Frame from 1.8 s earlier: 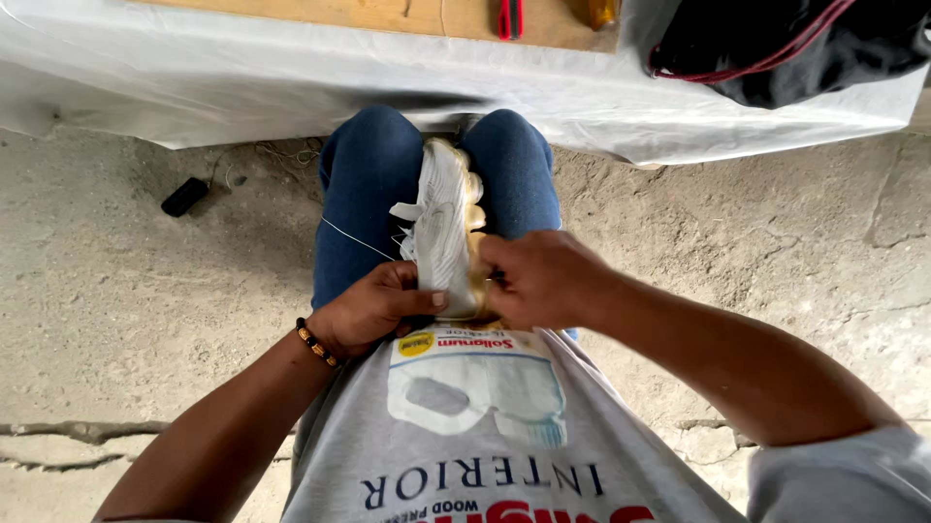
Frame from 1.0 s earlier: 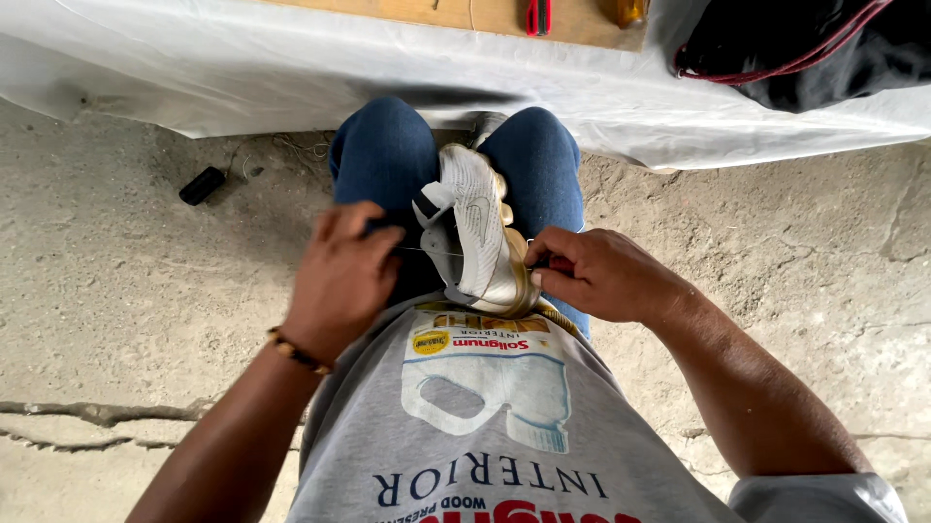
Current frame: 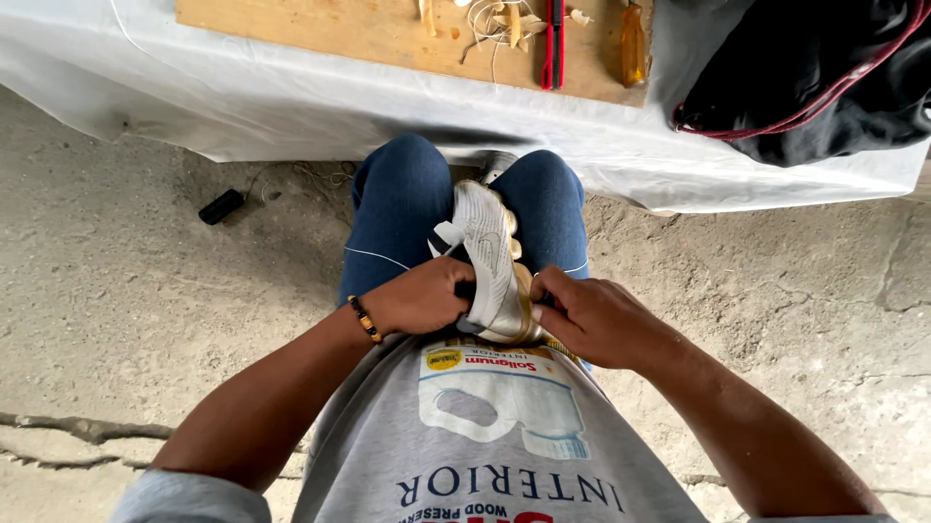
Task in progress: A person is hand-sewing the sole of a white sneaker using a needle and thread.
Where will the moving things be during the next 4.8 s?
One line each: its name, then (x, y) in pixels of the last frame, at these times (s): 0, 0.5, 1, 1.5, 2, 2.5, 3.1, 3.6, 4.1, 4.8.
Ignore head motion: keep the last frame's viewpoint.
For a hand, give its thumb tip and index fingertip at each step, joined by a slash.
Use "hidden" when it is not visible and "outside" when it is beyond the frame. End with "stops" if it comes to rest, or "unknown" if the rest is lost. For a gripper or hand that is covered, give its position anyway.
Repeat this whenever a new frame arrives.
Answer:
red and black handled sewing awl: (544, 298) (579, 294) (616, 321) (562, 300) (579, 307) (568, 296) (643, 316) (600, 298) (612, 324) (557, 304)
white sewing thread: (378, 257) (388, 259) (568, 299) (427, 255) (416, 243) (432, 260) (568, 276) (566, 252) (559, 303) (531, 294)
left hand: (479, 306)/(503, 302) (489, 312)/(510, 311) (463, 315)/(483, 296) (401, 252)/(379, 269) (375, 235)/(373, 210) (413, 253)/(418, 248) (440, 284)/(453, 271) (447, 298)/(437, 291) (448, 293)/(459, 283) (440, 293)/(415, 281)
right hand: (536, 312)/(539, 298) (533, 311)/(589, 294) (611, 313)/(600, 291) (515, 322)/(550, 294) (557, 313)/(555, 296) (553, 302)/(541, 284) (650, 304)/(612, 282) (574, 289)/(556, 264) (616, 304)/(591, 313) (511, 311)/(548, 303)

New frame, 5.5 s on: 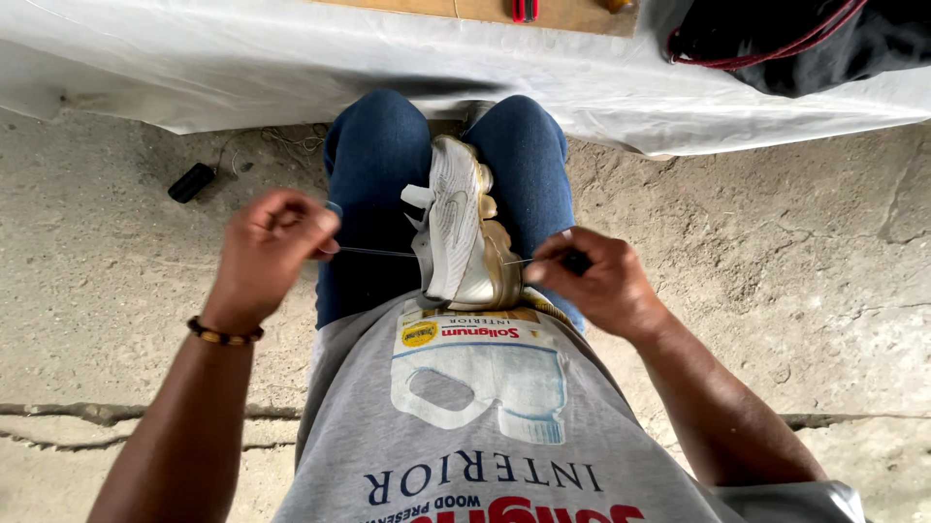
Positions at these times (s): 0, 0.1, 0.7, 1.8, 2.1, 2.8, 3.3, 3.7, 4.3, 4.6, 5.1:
red and black handled sewing awl: (575, 260) (604, 247) (560, 267) (552, 288) (540, 286) (534, 280) (531, 280) (516, 279) (530, 252) (536, 263) (536, 266)
white sewing thread: (375, 251) (369, 245) (366, 234) (366, 234) (366, 234) (366, 234) (366, 234) (366, 234) (366, 234) (420, 243) (356, 232)
left hand: (330, 216)/(323, 212) (315, 207)/(282, 192) (461, 265)/(444, 284) (477, 291)/(489, 280) (478, 296)/(489, 286) (471, 294)/(483, 285) (472, 294)/(482, 288) (466, 294)/(473, 287) (472, 268)/(477, 261) (387, 240)/(392, 231) (457, 265)/(476, 258)
right hand: (522, 266)/(537, 257) (560, 238)/(564, 243) (526, 275)/(527, 263) (543, 288)/(522, 270) (540, 286)/(522, 280) (544, 281)/(521, 277) (526, 289)/(515, 281) (506, 289)/(511, 277) (522, 275)/(521, 263) (534, 278)/(539, 263) (527, 277)/(531, 264)

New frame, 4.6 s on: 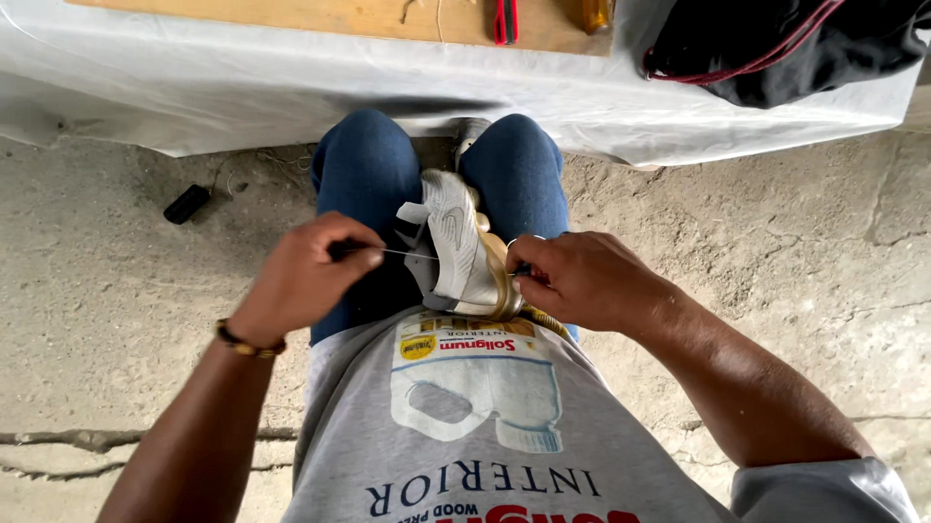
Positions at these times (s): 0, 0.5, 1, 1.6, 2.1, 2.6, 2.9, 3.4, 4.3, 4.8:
red and black handled sewing awl: (524, 270) (523, 273) (526, 276) (564, 264) (621, 272) (543, 270) (539, 276) (535, 264) (633, 289) (769, 263)
white sewing thread: (407, 253) (344, 244) (348, 243) (353, 242) (546, 260) (392, 244) (365, 237) (500, 268) (543, 259) (630, 221)
left hand: (376, 252)/(381, 243) (446, 274)/(465, 267) (464, 288)/(485, 272) (475, 296)/(484, 286) (448, 299)/(456, 280) (357, 237)/(328, 264) (296, 219)/(288, 240) (409, 269)/(413, 246) (416, 275)/(417, 258) (403, 273)/(389, 274)
right hand: (522, 285)/(527, 269) (515, 284)/(519, 271) (515, 292)/(521, 273) (509, 294)/(573, 264) (634, 242)/(615, 249) (500, 292)/(531, 267) (508, 294)/(524, 273) (524, 271)/(514, 253) (647, 287)/(614, 296) (815, 242)/(914, 135)

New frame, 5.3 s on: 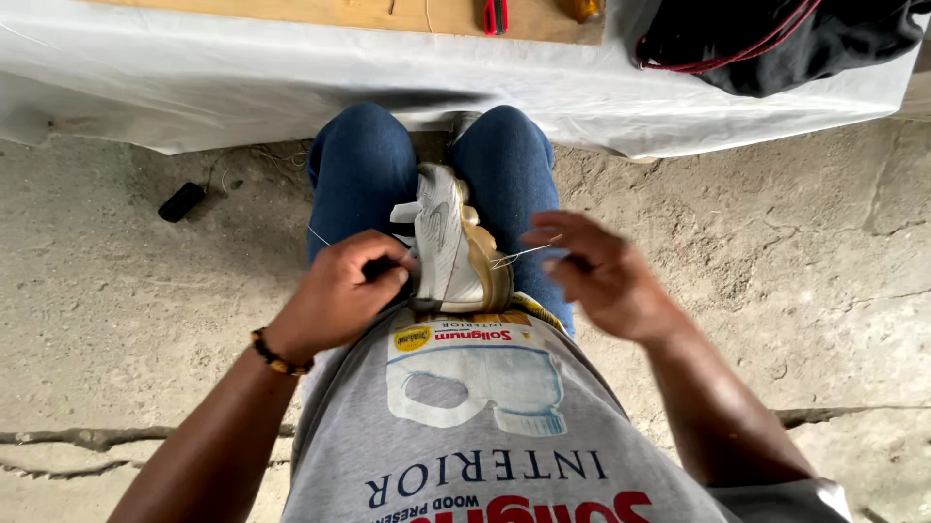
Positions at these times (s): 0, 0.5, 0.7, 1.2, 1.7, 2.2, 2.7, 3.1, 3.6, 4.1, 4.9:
red and black handled sewing awl: (577, 263) (604, 291) (568, 270) (526, 268) (527, 267) (534, 267) (600, 251) (558, 259) (551, 274) (575, 290) (547, 283)
white sewing thread: (525, 253) (525, 274) (515, 263) (496, 263) (400, 256) (382, 263) (526, 228) stops
left hand: (404, 278)/(412, 270) (423, 272)/(426, 255) (426, 272)/(426, 260) (421, 275)/(419, 261) (385, 258)/(353, 267) (349, 258)/(337, 254) (450, 321)/(410, 282) (454, 263)/(423, 245) (463, 285)/(438, 296) (472, 291)/(474, 296) (470, 286)/(481, 279)
right hand: (548, 260)/(533, 245) (608, 267)/(597, 299) (523, 276)/(532, 246) (474, 287)/(518, 270) (476, 283)/(519, 272) (483, 282)/(519, 268) (555, 243)/(573, 228) (519, 257)/(517, 255) (520, 275)/(517, 273) (559, 292)/(541, 273) (539, 284)/(516, 266)

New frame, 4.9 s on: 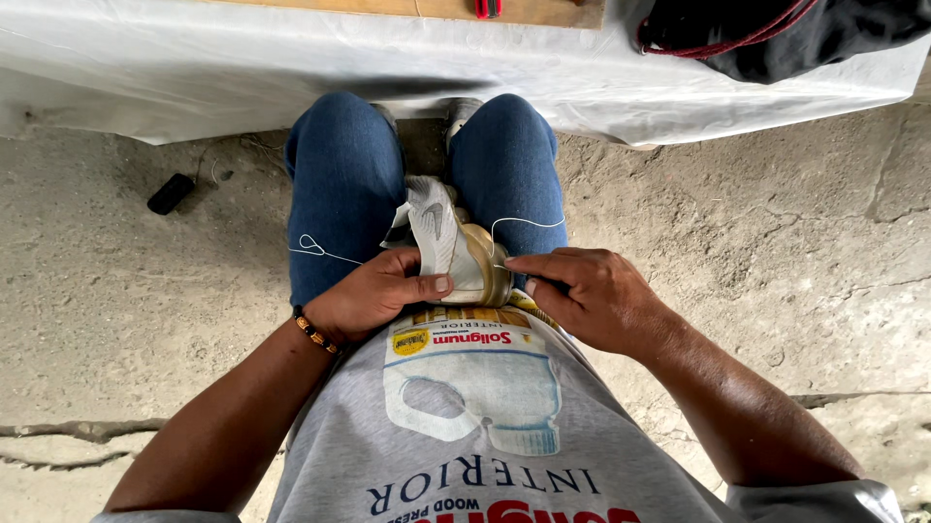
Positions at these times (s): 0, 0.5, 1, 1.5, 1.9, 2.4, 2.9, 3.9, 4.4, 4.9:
red and black handled sewing awl: (541, 279) (533, 277) (521, 278) (525, 268) (511, 268) (499, 270) (494, 273) (510, 254) (526, 256) (529, 259)
white sewing thread: (524, 221) (524, 221) (524, 221) (524, 221) (524, 221) (524, 221) (524, 221) (524, 221) (351, 248) (390, 244)
left hand: (461, 283)/(473, 274) (461, 289)/(473, 278) (460, 286)/(470, 277) (460, 288)/(465, 282) (456, 285)/(463, 277) (451, 287)/(455, 282) (454, 286)/(457, 278) (441, 270)/(437, 254) (319, 232)/(313, 220) (358, 238)/(358, 236)
right hand: (532, 279)/(509, 260) (531, 273)/(504, 264) (521, 272)/(494, 270) (520, 274)/(508, 272) (504, 281)/(498, 273) (494, 282)/(490, 268) (490, 282)/(489, 273) (495, 272)/(497, 252) (506, 272)/(506, 250) (509, 273)/(510, 254)

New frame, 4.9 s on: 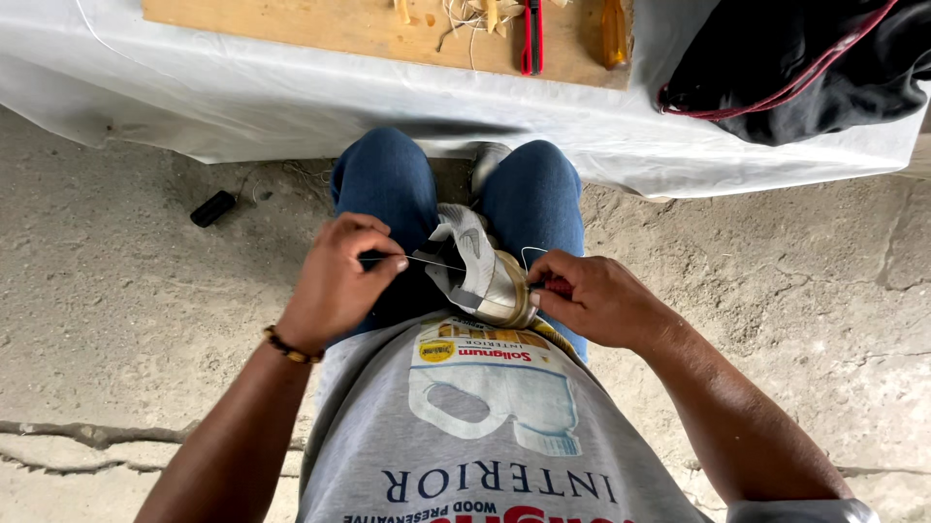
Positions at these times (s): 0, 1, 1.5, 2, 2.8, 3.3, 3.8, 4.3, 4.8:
red and black handled sewing awl: (554, 288) (536, 292) (548, 292) (555, 294) (552, 287) (550, 288) (561, 311) (545, 294) (556, 280)
white sewing thread: (431, 263) (364, 261) (368, 258) (547, 248) (545, 260) (386, 247) (526, 287) (525, 277) (526, 265)
left hand: (400, 256)/(400, 255) (476, 291)/(496, 287) (468, 299)/(492, 302) (486, 291)/(493, 275) (450, 285)/(422, 289) (296, 226)/(272, 258) (435, 277)/(443, 271) (447, 279)/(446, 266) (443, 280)/(422, 285)
right hand: (535, 299)/(537, 282) (527, 304)/(534, 289) (528, 308)/(552, 286) (521, 306)/(532, 289) (508, 304)/(535, 283) (516, 304)/(537, 294) (542, 311)/(536, 293) (509, 312)/(533, 292) (540, 283)/(537, 262)

